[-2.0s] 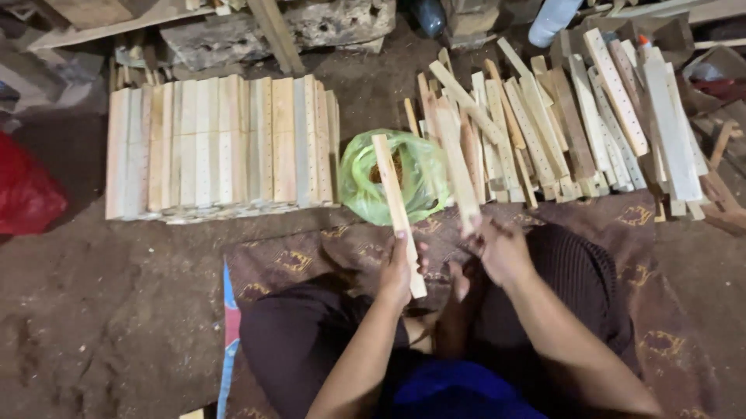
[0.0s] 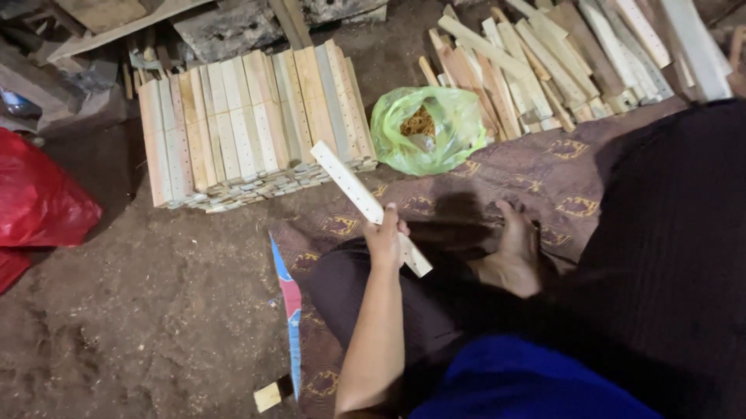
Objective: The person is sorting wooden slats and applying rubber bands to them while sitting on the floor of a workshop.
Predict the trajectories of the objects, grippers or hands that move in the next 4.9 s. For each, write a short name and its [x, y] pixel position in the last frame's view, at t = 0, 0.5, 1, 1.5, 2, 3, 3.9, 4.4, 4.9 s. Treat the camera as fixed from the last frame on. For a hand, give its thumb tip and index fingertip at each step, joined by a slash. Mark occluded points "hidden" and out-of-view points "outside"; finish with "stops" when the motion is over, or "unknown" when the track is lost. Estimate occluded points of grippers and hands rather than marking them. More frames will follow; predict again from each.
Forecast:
bundle of pale drilled wooden slats: [371, 208] [352, 188] [459, 84] [471, 82] [465, 138] [462, 139] [452, 149] [457, 140] [474, 138]
left hand: [394, 204]/[392, 210] [387, 193]/[389, 202] [495, 112]/[485, 120] [500, 92]/[489, 100] [482, 134]/[460, 150] [473, 132]/[464, 151] [456, 143]/[446, 159] [471, 138]/[463, 149] [489, 137]/[480, 146]

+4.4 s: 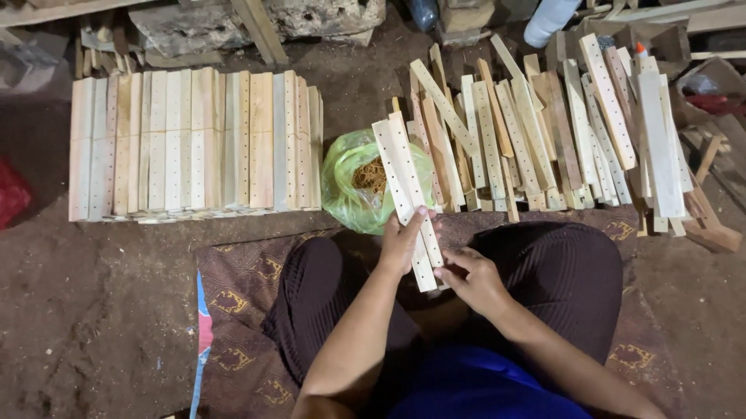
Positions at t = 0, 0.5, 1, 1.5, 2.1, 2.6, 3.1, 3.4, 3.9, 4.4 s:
bundle of pale drilled wooden slats: [409, 203] [424, 210] [398, 216] [393, 216] [400, 223] [413, 235] [434, 260] [432, 260] [368, 218] [379, 211]
left hand: [422, 206]/[417, 209] [437, 214]/[431, 216] [402, 199]/[397, 199] [407, 198]/[400, 195] [411, 200]/[407, 199] [423, 208]/[421, 213] [453, 233]/[450, 240] [451, 234]/[448, 240] [364, 186]/[362, 193] [376, 179]/[373, 184]
right hand: [438, 272]/[443, 250] [436, 264]/[439, 274] [494, 231]/[453, 245] [427, 262]/[431, 266] [418, 283]/[418, 279] [458, 181]/[439, 177] [439, 168]/[429, 168] [438, 171]/[428, 172] [383, 177]/[382, 179] [398, 174]/[396, 170]

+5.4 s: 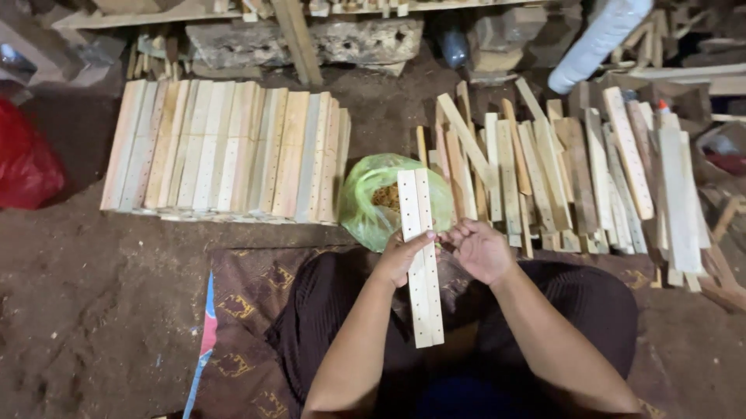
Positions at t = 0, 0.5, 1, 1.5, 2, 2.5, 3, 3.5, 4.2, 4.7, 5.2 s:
bundle of pale drilled wooden slats: [421, 258] [462, 288] [466, 292] [480, 293] [476, 296] [420, 259] [447, 267] [452, 275] [500, 220] [491, 224] [481, 219]
orange rubber band: [449, 237] [528, 221] [490, 226] [511, 217] [503, 227] [476, 216] [451, 206] [463, 218] [515, 190] [502, 202] [485, 206]
left hand: [434, 233]/[428, 230] [488, 270]/[484, 268] [490, 272]/[482, 274] [504, 286]/[493, 284] [503, 286]/[492, 286] [426, 233]/[421, 239] [465, 258]/[453, 251] [472, 263]/[467, 261] [474, 282]/[469, 276] [471, 284]/[465, 279] [470, 275]/[463, 272]
right hand: [465, 218]/[463, 227] [530, 220]/[537, 197] [486, 232]/[491, 200] [500, 230]/[493, 212] [485, 239]/[478, 228] [469, 249]/[475, 265] [459, 199]/[474, 175] [462, 189]/[452, 167] [530, 166]/[506, 173] [503, 181]/[490, 191] [500, 184]/[472, 194]

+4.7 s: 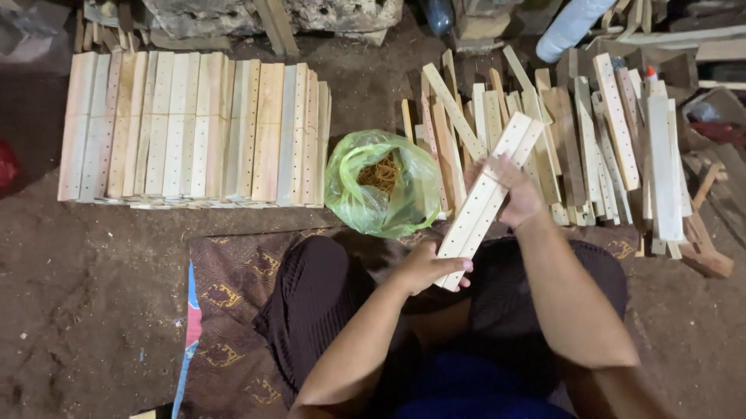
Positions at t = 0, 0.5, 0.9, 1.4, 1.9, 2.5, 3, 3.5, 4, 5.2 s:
bundle of pale drilled wooden slats: [487, 201] [477, 196] [475, 195] [423, 171] [287, 127] [221, 135] [221, 136] [236, 137] stops
orange rubber band: [498, 178] [480, 183] [481, 180] [422, 158] [284, 112] [216, 122] [218, 124] [236, 125] stops
left hand: [467, 264]/[460, 259] [466, 256]/[459, 252] [465, 256]/[457, 253] [434, 226]/[424, 229] [286, 208]/[281, 209] [223, 211]/[208, 213] [255, 206]/[216, 211] [281, 206]/[229, 211] [418, 247]/[394, 227] [388, 208]/[384, 202]
right hand: [499, 156]/[485, 167] [496, 159]/[466, 170] [465, 179]/[463, 178] [428, 150]/[433, 157] [291, 103]/[305, 98] [225, 124]/[247, 118] [237, 163]/[233, 126] [422, 189]/[425, 179] [457, 222]/[461, 217] [472, 203]/[474, 202]

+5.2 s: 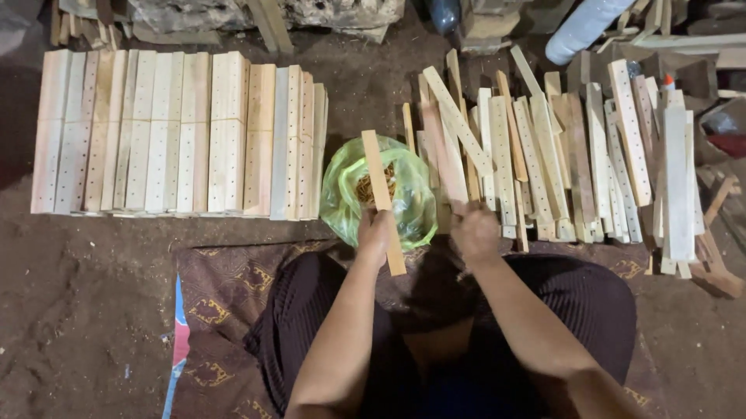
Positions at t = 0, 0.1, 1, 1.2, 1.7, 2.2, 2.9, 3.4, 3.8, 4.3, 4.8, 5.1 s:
bundle of cream and pink drilled wooden slats: [384, 203] [385, 198] [381, 194] [390, 196] [369, 206] [373, 210] [364, 206] [375, 203] [386, 203] [420, 223] [402, 214] [401, 209]
left hand: [386, 212]/[383, 206] [387, 210]/[380, 202] [387, 207]/[392, 212] [399, 205]/[395, 207] [381, 211]/[389, 222] [381, 214]/[383, 222] [370, 206]/[376, 217] [383, 206]/[384, 217] [393, 203]/[397, 213] [435, 233]/[424, 235] [413, 226]/[406, 224] [414, 225]/[407, 223]
right hand: [473, 206]/[475, 207] [464, 217]/[477, 218] [418, 260]/[430, 238] [418, 277]/[420, 255] [409, 286]/[411, 257] [405, 284]/[401, 271] [421, 198]/[419, 189] [412, 155]/[416, 162] [473, 117]/[468, 105] [429, 188]/[428, 177] [465, 225]/[469, 210] [466, 226]/[466, 217]

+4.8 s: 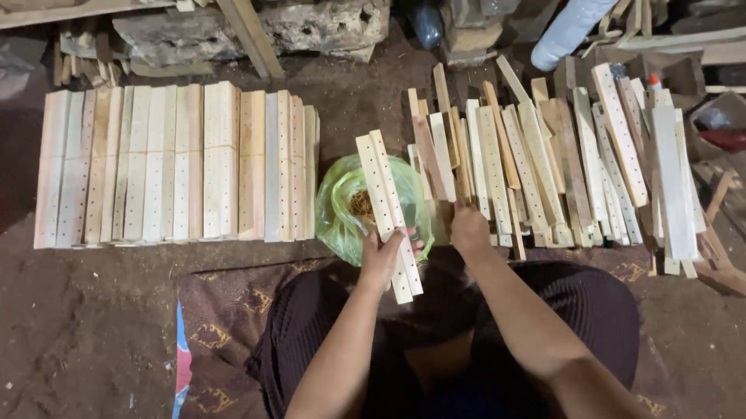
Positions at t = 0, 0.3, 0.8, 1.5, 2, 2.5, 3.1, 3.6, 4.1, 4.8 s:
bundle of cream and pink drilled wooden slats: [389, 216] [388, 212] [397, 213] [413, 222] [407, 227] [391, 248] [398, 250] [417, 256] [404, 251] [342, 232]
left hand: [400, 227]/[394, 226] [402, 226]/[395, 225] [408, 227]/[400, 226] [428, 241]/[422, 240] [426, 241]/[416, 239] [399, 226]/[397, 226] [405, 229]/[408, 226] [428, 240]/[426, 233] [412, 233]/[411, 233] [338, 208]/[341, 210]
right hand: [455, 223]/[459, 208] [456, 224]/[457, 215] [441, 267]/[438, 259] [444, 289]/[441, 266] [438, 291]/[440, 269] [426, 317]/[421, 311] [436, 291]/[429, 304] [428, 297]/[424, 311] [430, 306]/[422, 306] [394, 204]/[400, 206]

